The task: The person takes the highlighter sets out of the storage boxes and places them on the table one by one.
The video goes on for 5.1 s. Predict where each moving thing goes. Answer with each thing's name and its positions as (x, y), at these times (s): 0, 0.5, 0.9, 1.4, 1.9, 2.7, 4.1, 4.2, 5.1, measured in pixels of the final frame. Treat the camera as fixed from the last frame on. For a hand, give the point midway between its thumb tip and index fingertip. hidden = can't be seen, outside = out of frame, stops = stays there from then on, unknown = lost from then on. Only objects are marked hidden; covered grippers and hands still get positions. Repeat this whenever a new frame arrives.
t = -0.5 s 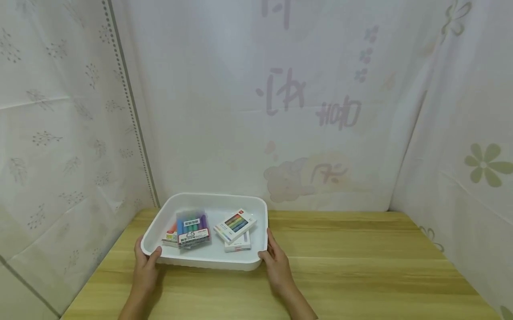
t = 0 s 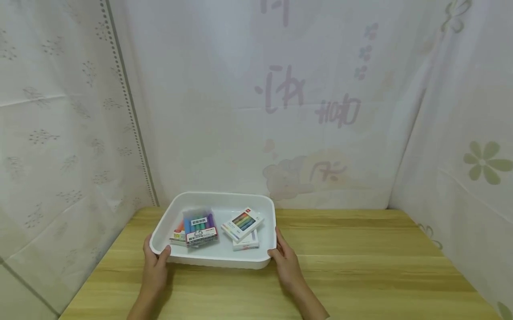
white plastic tray: (215, 229) (224, 229) (230, 231) (242, 232) stops
white highlighter box with rainbow front: (242, 223) (250, 223) (255, 224) (266, 224) stops
white highlighter box with pale blue panel: (246, 240) (254, 240) (261, 239) (272, 239) (269, 240) (264, 242) (252, 242) stops
left hand: (167, 239) (178, 239) (185, 241) (191, 237) (190, 237) (192, 233) (192, 233) unknown
right hand: (282, 238) (291, 239) (299, 238) (312, 239) (312, 238) (312, 238) (304, 229) (302, 228) (288, 217)

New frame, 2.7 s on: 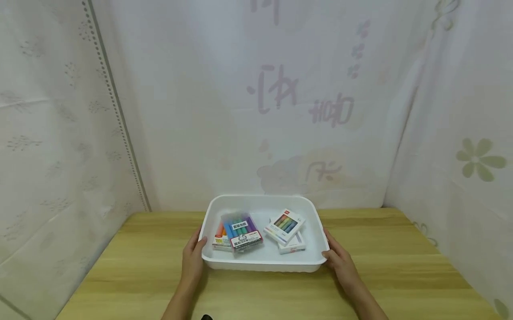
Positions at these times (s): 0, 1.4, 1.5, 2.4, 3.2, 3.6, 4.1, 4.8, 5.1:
right hand: (333, 240) (326, 230) (324, 229) (308, 218) (305, 223) (305, 225) (301, 218) (301, 212) (309, 206)

